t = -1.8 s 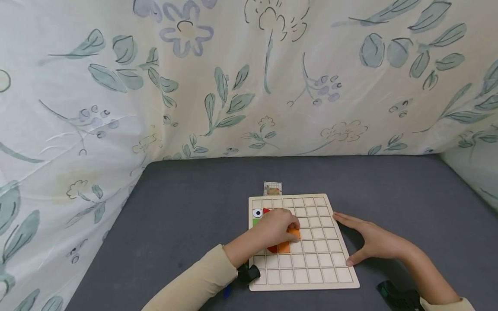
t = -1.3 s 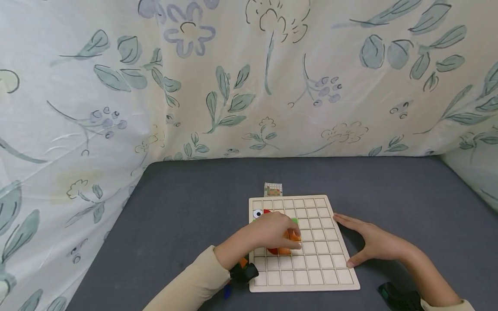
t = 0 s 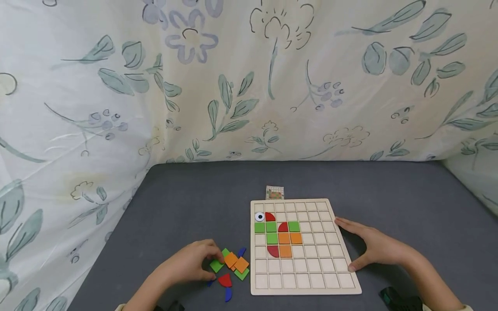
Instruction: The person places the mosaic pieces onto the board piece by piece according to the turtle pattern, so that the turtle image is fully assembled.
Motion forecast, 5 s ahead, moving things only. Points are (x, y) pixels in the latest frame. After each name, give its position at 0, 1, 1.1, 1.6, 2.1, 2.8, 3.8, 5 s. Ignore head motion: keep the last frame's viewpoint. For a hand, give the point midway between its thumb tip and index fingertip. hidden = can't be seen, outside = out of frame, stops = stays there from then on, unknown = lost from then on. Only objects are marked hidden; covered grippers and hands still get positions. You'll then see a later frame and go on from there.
green square tile: (216, 265) (216, 265) (216, 265) (216, 265) (216, 265) (218, 267) (202, 251) (292, 236)
left hand: (220, 274) (215, 286) (213, 287) (212, 286) (214, 279) (222, 273) (208, 257) (297, 242)

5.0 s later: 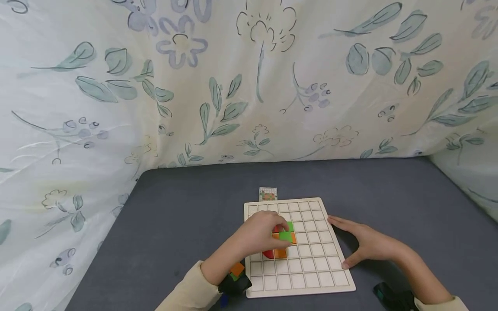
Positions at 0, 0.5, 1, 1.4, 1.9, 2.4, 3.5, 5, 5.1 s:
green square tile: (286, 236) (294, 250) stops
orange square tile: hidden hidden hidden hidden hidden hidden (228, 262) (217, 246) (219, 243)
left hand: (291, 242) (299, 255) (301, 258) (300, 259) (300, 253) (279, 248) (233, 269) (221, 251) (224, 249)

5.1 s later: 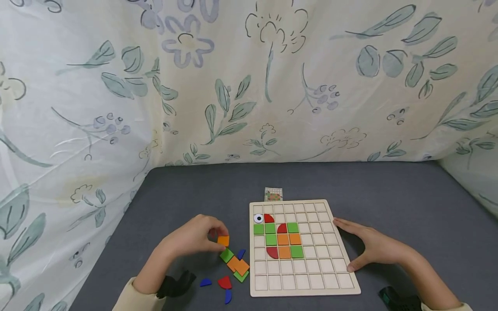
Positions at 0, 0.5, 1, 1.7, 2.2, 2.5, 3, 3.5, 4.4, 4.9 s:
orange square tile: (223, 240) (252, 228) (285, 224) (304, 227) stops
left hand: (228, 246) (257, 231) (290, 228) (309, 230) (310, 230) (307, 233) (278, 244) (244, 256) (231, 266) (231, 265)

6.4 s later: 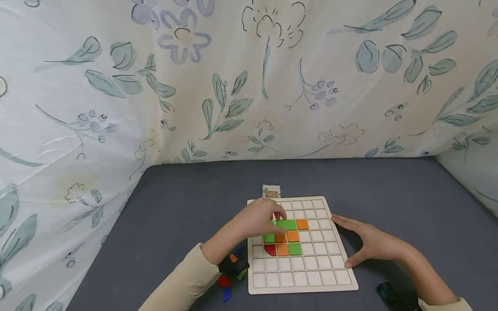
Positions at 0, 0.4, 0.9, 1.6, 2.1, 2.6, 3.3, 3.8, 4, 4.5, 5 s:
green square tile: (281, 225) (299, 231) (306, 236) stops
left hand: (287, 229) (305, 236) (310, 241) (311, 241) (311, 238) (312, 242) (285, 249) (246, 252) (244, 265) (242, 279) (245, 280)

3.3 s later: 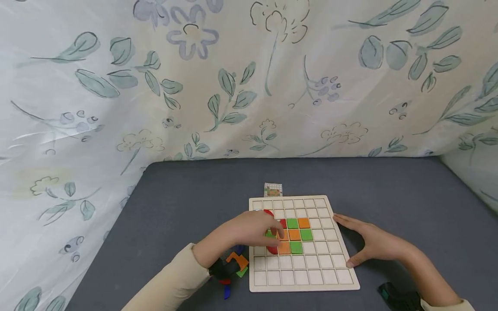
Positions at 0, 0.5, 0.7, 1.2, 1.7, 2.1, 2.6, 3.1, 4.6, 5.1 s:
orange square tile: (243, 263) (243, 263) (243, 263) (243, 263) (240, 265) (239, 265) (229, 262) (231, 257) (300, 235) (308, 242)
left hand: (283, 244) (244, 245) (242, 258) (240, 272) (243, 273) (243, 273) (234, 268) (236, 263) (305, 239) (313, 246)

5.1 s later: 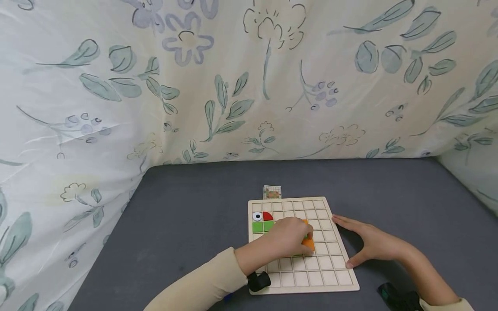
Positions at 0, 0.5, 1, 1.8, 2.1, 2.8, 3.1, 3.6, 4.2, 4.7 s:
red quarter-circle tile: (224, 283) (224, 283) (224, 283) (224, 283) (224, 283) (224, 283) (224, 283) (224, 279) (223, 259) (240, 244)
left hand: (313, 250) (313, 253) (313, 254) (306, 256) (284, 248) (228, 258) (225, 282) (228, 286) (226, 265) (244, 249)

